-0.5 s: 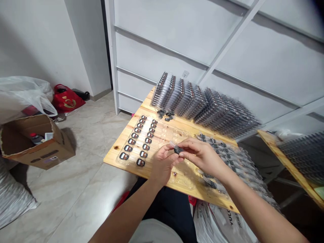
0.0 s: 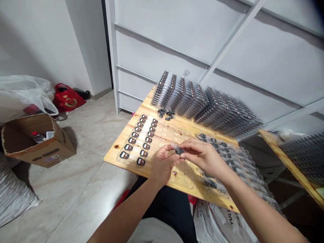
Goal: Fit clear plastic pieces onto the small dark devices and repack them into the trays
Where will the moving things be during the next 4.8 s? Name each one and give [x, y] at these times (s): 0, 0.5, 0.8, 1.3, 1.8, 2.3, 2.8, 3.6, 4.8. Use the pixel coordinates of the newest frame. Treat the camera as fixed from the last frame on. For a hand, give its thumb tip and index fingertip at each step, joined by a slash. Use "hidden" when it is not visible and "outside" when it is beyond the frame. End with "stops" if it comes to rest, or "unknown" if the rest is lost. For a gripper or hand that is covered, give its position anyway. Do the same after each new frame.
small dark device with clear tab: [179, 151] [179, 150] [179, 150] [179, 150] [180, 151] [180, 150] [179, 150] [179, 151] [277, 199]
left hand: [180, 155]/[175, 149] [180, 154]/[175, 148] [180, 153]/[175, 147] [180, 154]/[174, 148] [180, 154]/[174, 148] [180, 153]/[175, 148] [180, 154]/[175, 148] [181, 155]/[175, 149] [272, 220]/[278, 219]
right hand: [182, 154]/[178, 149] [183, 153]/[179, 147] [183, 153]/[178, 147] [183, 153]/[178, 149] [184, 153]/[178, 148] [184, 152]/[178, 148] [183, 153]/[179, 147] [182, 153]/[178, 149] [284, 205]/[276, 196]

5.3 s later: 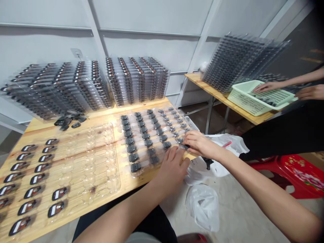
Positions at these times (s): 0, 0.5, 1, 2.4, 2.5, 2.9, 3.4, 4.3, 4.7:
small dark device with white label: [59, 194] [59, 194] [59, 194] [55, 196] [52, 197] outside outside outside outside
dark cover with clear plastic tab: hidden hidden hidden hidden hidden hidden hidden [83, 119] [94, 121]
left hand: [185, 171]/[188, 162] [192, 173]/[191, 157] [164, 241]/[159, 220] outside outside outside outside outside outside

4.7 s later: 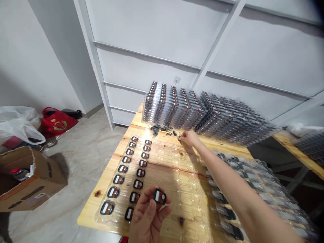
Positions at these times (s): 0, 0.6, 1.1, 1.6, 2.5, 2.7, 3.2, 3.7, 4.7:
small dark device with white label: [160, 197] [162, 198] [173, 211] [172, 222] [178, 228] [195, 237] outside [320, 240] hidden
dark cover with clear plastic tab: [180, 138] [185, 134] [178, 209] [174, 219] [178, 226] [196, 234] outside outside hidden
left hand: [158, 200]/[155, 190] [158, 201]/[158, 190] [168, 212]/[168, 202] [169, 222]/[169, 210] [177, 235]/[173, 220] [198, 242]/[190, 225] outside outside outside
right hand: [181, 138]/[183, 137] [182, 138]/[183, 134] [184, 213]/[173, 204] [179, 223]/[169, 216] [183, 227]/[172, 223] [202, 242]/[191, 234] outside/[317, 231] [318, 240]/[305, 233] outside/[304, 237]

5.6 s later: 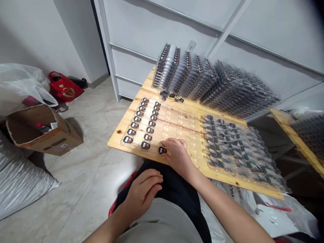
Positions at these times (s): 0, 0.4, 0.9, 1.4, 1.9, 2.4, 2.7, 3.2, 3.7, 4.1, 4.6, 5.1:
small dark device with white label: [163, 150] [163, 150] [163, 150] [163, 150] [163, 150] [163, 150] [162, 150] [162, 150] [162, 150] [164, 147] [163, 139] [160, 135]
right hand: [166, 152]/[161, 145] [166, 151]/[161, 145] [165, 152]/[159, 144] [166, 152]/[158, 144] [163, 154]/[158, 144] [166, 152]/[159, 143] [166, 152]/[160, 144] [164, 152]/[160, 147] [163, 152]/[158, 141] [167, 149]/[161, 134] [186, 106]/[182, 105] [179, 100]/[180, 100]

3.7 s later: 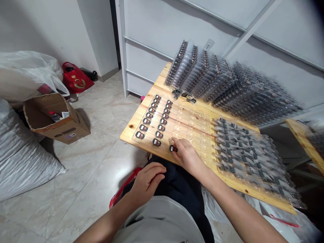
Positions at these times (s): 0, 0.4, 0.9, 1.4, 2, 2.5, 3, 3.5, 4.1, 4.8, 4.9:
small dark device with white label: [173, 148] [181, 145] [182, 135] [178, 129] [185, 129] [186, 129] [202, 129] [202, 135] [202, 138] [201, 136] [200, 135]
dark cover with clear plastic tab: hidden hidden [199, 95] [191, 97] [206, 107] [208, 100] [209, 122] [213, 130] [204, 136] [202, 134] [201, 133]
left hand: [161, 176]/[168, 172] [177, 148]/[178, 139] [179, 136]/[176, 131] [178, 129]/[174, 126] [186, 130]/[179, 126] [185, 129]/[181, 126] [199, 130]/[198, 124] [199, 137]/[197, 130] [200, 139]/[198, 133] [204, 138]/[197, 132] [202, 137]/[196, 132]
right hand: [175, 150]/[171, 139] [184, 148]/[180, 132] [201, 106]/[197, 105] [192, 99]/[193, 99] [209, 100]/[209, 100] [207, 101]/[207, 101] [213, 124]/[209, 122] [213, 134]/[209, 127] [204, 141]/[203, 133] [203, 140]/[200, 132] [202, 140]/[199, 132]

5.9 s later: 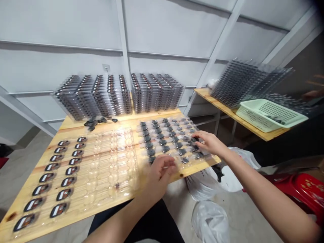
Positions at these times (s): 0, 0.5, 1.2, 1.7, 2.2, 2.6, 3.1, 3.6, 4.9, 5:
small dark device with white label: [82, 140] [82, 140] [82, 140] [82, 140] [82, 140] [82, 140] [81, 141] [43, 164] [64, 170] [66, 171]
left hand: [174, 166]/[176, 161] [198, 155]/[199, 149] [201, 155]/[196, 146] [203, 198]/[190, 178] outside/[80, 230] outside/[38, 226] outside/[19, 223] [10, 180]/[27, 166] [47, 174]/[55, 167] [47, 175]/[56, 168]
right hand: [196, 142]/[191, 138] [195, 142]/[189, 140] [193, 141]/[190, 142] [192, 145]/[190, 142] [92, 140]/[93, 137] [78, 143]/[76, 140] [78, 142]/[77, 142] [40, 164]/[23, 161] [118, 118]/[114, 116] [117, 119]/[115, 116]

